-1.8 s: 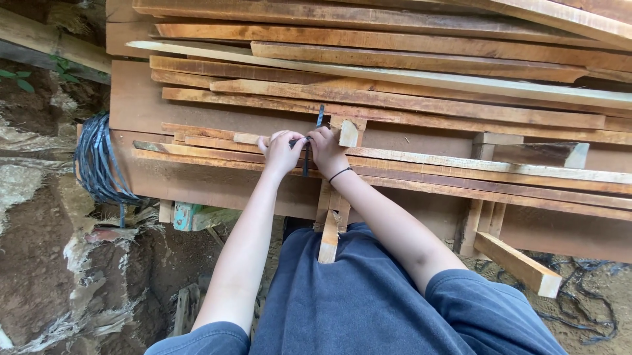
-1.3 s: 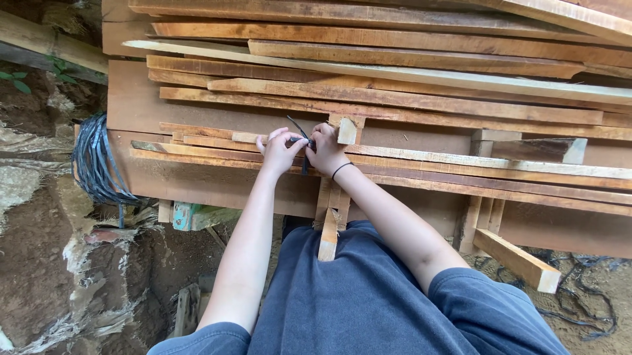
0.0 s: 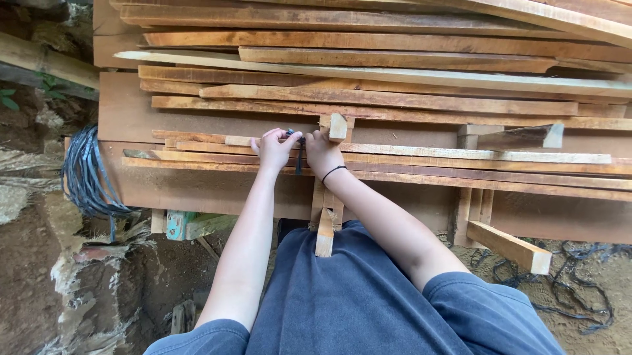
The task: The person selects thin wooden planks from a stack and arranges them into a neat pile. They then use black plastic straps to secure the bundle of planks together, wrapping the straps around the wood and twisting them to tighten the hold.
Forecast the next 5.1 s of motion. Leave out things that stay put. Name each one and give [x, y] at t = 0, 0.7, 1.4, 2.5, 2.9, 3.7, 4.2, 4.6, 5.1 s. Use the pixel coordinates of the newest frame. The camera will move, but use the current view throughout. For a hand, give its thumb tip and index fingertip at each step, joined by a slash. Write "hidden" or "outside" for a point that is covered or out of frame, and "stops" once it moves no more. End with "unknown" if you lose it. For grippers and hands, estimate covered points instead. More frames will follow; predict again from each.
black plastic strap: [300, 146] [303, 140] [303, 143] [306, 142] [314, 132] stops
black plastic strap: hidden hidden hidden hidden hidden hidden [140, 146] [170, 102] [359, 137]
left hand: [304, 131]/[296, 137] [303, 124]/[303, 128] [305, 115]/[304, 117] [307, 110]/[307, 115] [236, 121]/[238, 116] [151, 174]/[148, 170] [177, 188]/[172, 184] [164, 150]/[167, 150] [308, 122]/[310, 117]
right hand: [313, 146]/[312, 143] [308, 137]/[313, 144] [304, 153]/[312, 157] [301, 153]/[316, 159] [276, 151]/[288, 151] [142, 187]/[152, 185] [134, 153]/[143, 147] [177, 105]/[171, 110] [359, 135]/[345, 135]

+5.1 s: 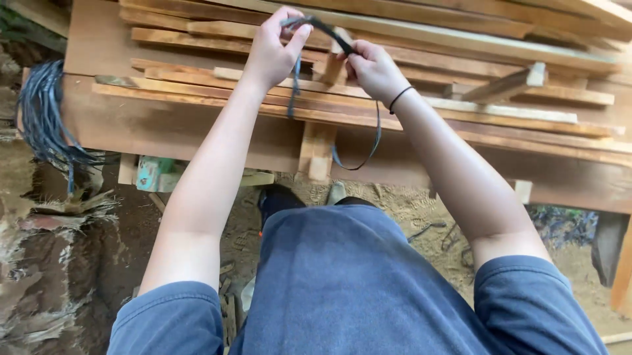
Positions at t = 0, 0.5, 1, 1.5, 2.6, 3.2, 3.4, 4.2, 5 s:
black plastic strap: [354, 54] [424, 168] [401, 164] [402, 94] [419, 89] [419, 100] [423, 92] [428, 93] [424, 97]
left hand: [306, 29]/[307, 24] [418, 51]/[412, 53] [413, 83]/[398, 89] [420, 69]/[411, 80] [416, 76]/[411, 76] [427, 87]/[417, 97] stops
right hand: [352, 59]/[340, 58] [419, 161]/[412, 169] [395, 160]/[396, 164] [381, 158]/[378, 166] [419, 97]/[421, 92] [428, 87]/[423, 95] [429, 85]/[423, 92] [435, 77]/[439, 82] [426, 101]/[421, 101]

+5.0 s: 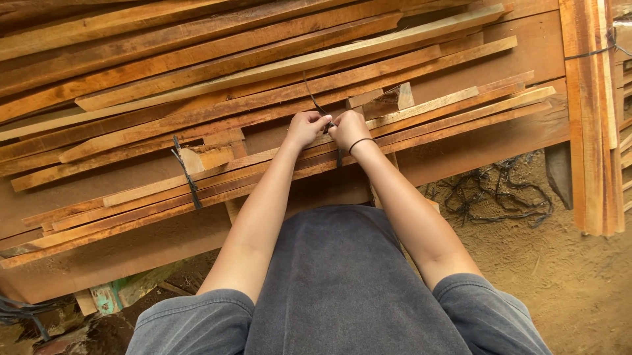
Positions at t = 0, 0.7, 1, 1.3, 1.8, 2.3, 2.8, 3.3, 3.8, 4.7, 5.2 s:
left hand: [329, 120]/[326, 125] [326, 119]/[328, 124] [332, 104]/[333, 111] [327, 100]/[331, 105] [319, 94]/[326, 101] [345, 133]/[340, 129] [337, 120]/[331, 128] [326, 109]/[334, 119] [321, 111]/[325, 116] [317, 107]/[315, 125] [330, 141]/[336, 116]
right hand: [334, 130]/[331, 130] [328, 123]/[328, 117] [337, 113]/[332, 123] [334, 135]/[340, 145] [341, 117]/[332, 124] [340, 108]/[338, 107] [333, 133]/[335, 128] [337, 128]/[334, 133] [328, 143]/[332, 148] [328, 129]/[325, 126] [333, 124]/[325, 127]

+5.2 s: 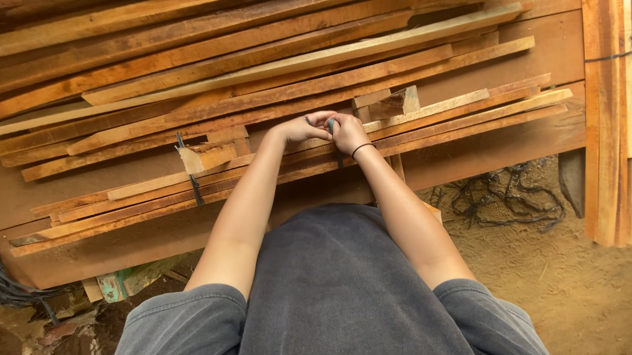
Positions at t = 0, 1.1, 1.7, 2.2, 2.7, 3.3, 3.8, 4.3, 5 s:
left hand: [331, 141]/[338, 115] [326, 131]/[337, 108] [308, 118]/[310, 131] [336, 115]/[334, 121] [330, 119]/[331, 121] [334, 123]/[333, 122] [331, 127]/[330, 125] [333, 127]/[333, 126] [328, 121]/[330, 123]
right hand: [334, 123]/[326, 125] [332, 114]/[332, 122] [332, 116]/[332, 124] [333, 114]/[335, 123] [337, 115]/[336, 123] [336, 126]/[331, 120] [337, 129]/[337, 124] [339, 130]/[340, 126] [334, 129]/[328, 122]

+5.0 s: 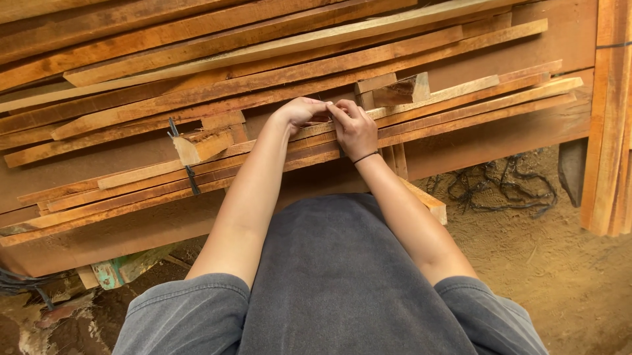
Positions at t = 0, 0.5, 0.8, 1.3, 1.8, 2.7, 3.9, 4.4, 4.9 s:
bundle of thin wooden planks: [304, 146] [304, 146] [304, 146] [304, 146] [301, 160] [303, 177] [290, 176] [287, 185] [279, 156]
black plastic strap: [330, 116] [332, 112] [334, 118] [338, 123] [336, 184] stops
left hand: [328, 106]/[330, 108] [331, 97]/[328, 100] [327, 97]/[329, 100] [292, 90]/[293, 99] [277, 138]/[271, 141] [283, 163]/[282, 169] [305, 199]/[288, 174] [235, 186]/[266, 190] [244, 165]/[255, 161]
right hand: [334, 113]/[327, 105] [334, 121]/[331, 123] [337, 128]/[332, 126] [333, 76]/[332, 84] [312, 121]/[337, 131] [329, 160]/[338, 158] [286, 157]/[308, 146] [273, 180]/[303, 170] [282, 162]/[293, 139]

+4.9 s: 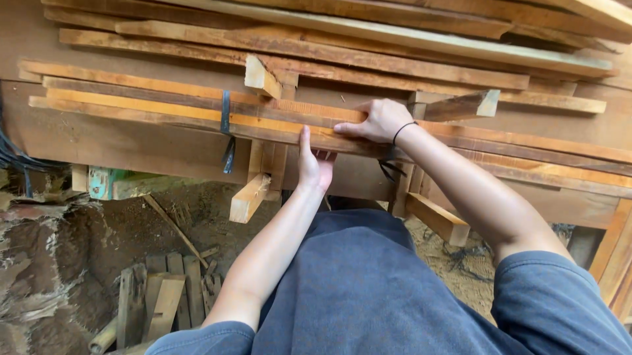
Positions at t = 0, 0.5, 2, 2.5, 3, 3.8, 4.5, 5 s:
bundle of thin wooden planks: [331, 129] [330, 130] [325, 160] [326, 160] [324, 142] [326, 129] [326, 132] [322, 140]
left hand: [304, 121]/[305, 126] [303, 111]/[313, 125] [303, 148]/[304, 162] [307, 152]/[305, 165] [305, 147]/[315, 150] [312, 119]/[318, 120] [303, 121]/[316, 125] [303, 141]/[311, 147]
right hand: [340, 132]/[353, 117] [341, 129]/[355, 116] [344, 183]/[350, 151] [323, 156]/[335, 158] [333, 174]/[350, 130] [342, 160]/[351, 109] [325, 125]/[342, 120] [319, 144]/[345, 125]

